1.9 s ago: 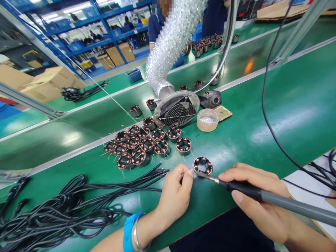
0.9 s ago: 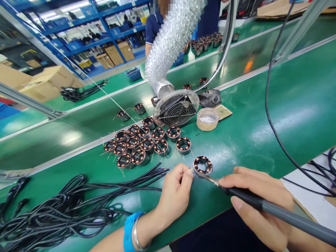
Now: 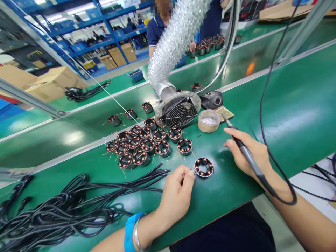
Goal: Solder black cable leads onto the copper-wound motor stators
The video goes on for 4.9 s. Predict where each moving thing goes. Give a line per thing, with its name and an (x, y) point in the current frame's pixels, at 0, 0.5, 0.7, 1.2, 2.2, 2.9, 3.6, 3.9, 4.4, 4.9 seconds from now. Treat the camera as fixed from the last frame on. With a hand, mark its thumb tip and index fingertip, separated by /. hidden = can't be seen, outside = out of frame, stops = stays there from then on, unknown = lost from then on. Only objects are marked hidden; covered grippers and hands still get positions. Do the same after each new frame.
soldering iron with grey handle: (246, 152) (250, 175) (263, 199) (267, 211) (268, 210) (249, 155) (219, 178) (219, 179) (217, 176) (212, 174)
black power cable: (185, 178) (185, 179) (185, 180) (185, 180) (185, 179) (184, 179) (182, 180) (181, 177) (177, 174) (176, 175)
left hand: (192, 170)/(190, 183) (190, 170)/(190, 182) (191, 171)/(190, 184) (191, 171)/(190, 184) (191, 172)/(190, 184) (191, 171)/(190, 183) (195, 173)/(191, 178) (197, 173)/(193, 179) (192, 166)/(193, 175) (187, 168)/(190, 174)
right hand: (227, 142)/(223, 130) (228, 166)/(220, 152) (238, 189)/(222, 180) (240, 200)/(226, 191) (241, 199)/(229, 190) (229, 148)/(225, 138) (205, 169)/(198, 166) (204, 173)/(199, 169) (202, 169)/(197, 165) (198, 169)/(191, 163)

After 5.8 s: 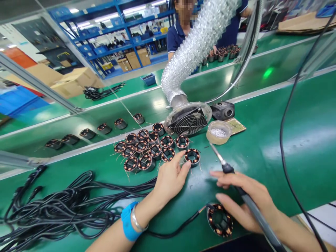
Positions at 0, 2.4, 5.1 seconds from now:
copper-wound motor stator: (192, 157) hidden (206, 184)
bundle of black power cables: (71, 210) (52, 222) (67, 214)
left hand: (187, 162)/(187, 154) (81, 207)/(73, 219) (154, 190)/(156, 193)

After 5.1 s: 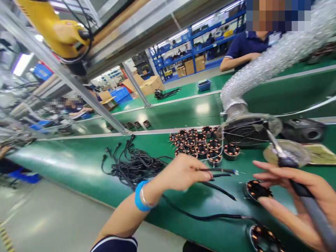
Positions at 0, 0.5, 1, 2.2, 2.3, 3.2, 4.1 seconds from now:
soldering iron with grey handle: hidden (285, 197) (286, 198) (263, 198) (266, 200) (261, 189) (317, 198)
copper-wound motor stator: (258, 191) (260, 188) (267, 190) (250, 190) hidden hidden (256, 183)
black power cable: (213, 170) (223, 178) (238, 177) (232, 175) (232, 176) (232, 176) (236, 172)
left hand: (203, 174)/(203, 178) (207, 177)/(216, 170) (239, 177)/(235, 191) (231, 167)/(227, 176) (233, 170)/(227, 179) (236, 182)/(232, 186) (239, 168)/(233, 174)

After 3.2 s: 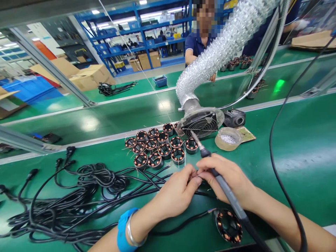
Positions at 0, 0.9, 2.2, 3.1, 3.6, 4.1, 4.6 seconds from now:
soldering iron with grey handle: (220, 181) (257, 177) (247, 196) (253, 191) (226, 179) (228, 180) (226, 179)
black power cable: (196, 174) (200, 167) (200, 166) (200, 167) (202, 171) stops
left hand: (200, 178)/(198, 183) (202, 163)/(197, 170) (204, 162)/(198, 170) (204, 162)/(199, 171) (203, 167)/(200, 178) (205, 167)/(199, 177) (205, 167)/(197, 178)
right hand: (203, 173)/(197, 170) (233, 168)/(227, 153) (227, 185)/(218, 175) (230, 181)/(222, 170) (209, 167)/(202, 167) (209, 173)/(203, 169) (211, 173)/(204, 169)

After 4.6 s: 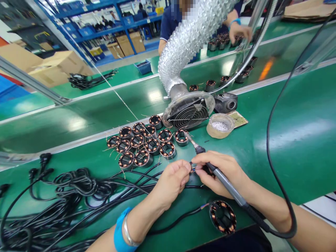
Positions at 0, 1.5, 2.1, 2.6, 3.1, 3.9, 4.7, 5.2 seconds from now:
soldering iron with grey handle: (218, 173) (269, 177) (266, 175) (267, 186) (270, 187) (222, 190) (268, 196) (269, 195)
left hand: (195, 162)/(188, 173) (198, 161)/(192, 172) (199, 160)/(193, 171) (198, 161)/(193, 172) (197, 161)/(193, 172) (192, 166)/(194, 184) (193, 166)/(192, 178) (193, 166)/(192, 178)
right hand: (202, 168)/(194, 164) (236, 169)/(228, 156) (238, 173)/(230, 166) (239, 181)/(228, 175) (242, 182)/(230, 175) (202, 172)/(194, 171) (238, 187)/(224, 178) (238, 185)/(225, 176)

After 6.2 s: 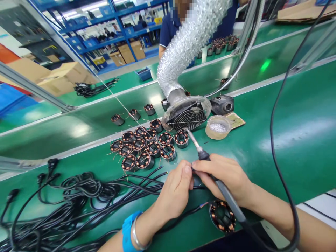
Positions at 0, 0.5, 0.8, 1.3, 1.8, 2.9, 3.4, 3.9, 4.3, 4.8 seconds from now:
soldering iron with grey handle: (220, 184) (221, 183) (224, 186) (224, 187) (224, 178) (270, 191) (273, 208) (281, 197) (257, 170) (219, 177)
left hand: (189, 164)/(193, 184) (195, 170)/(193, 180) (198, 169)/(192, 180) (201, 167)/(194, 180) (197, 164)/(192, 177) (198, 166)/(191, 181) (200, 168)/(192, 181) (199, 167)/(191, 180) (198, 168)/(192, 181) (198, 169)/(193, 175)
right hand: (202, 170)/(193, 168) (206, 173)/(197, 170) (207, 174)/(200, 169) (206, 174)/(201, 167) (206, 166)/(203, 160) (240, 184)/(229, 177) (243, 195)/(228, 186) (246, 179)/(237, 169) (236, 156)/(232, 145) (206, 168)/(197, 167)

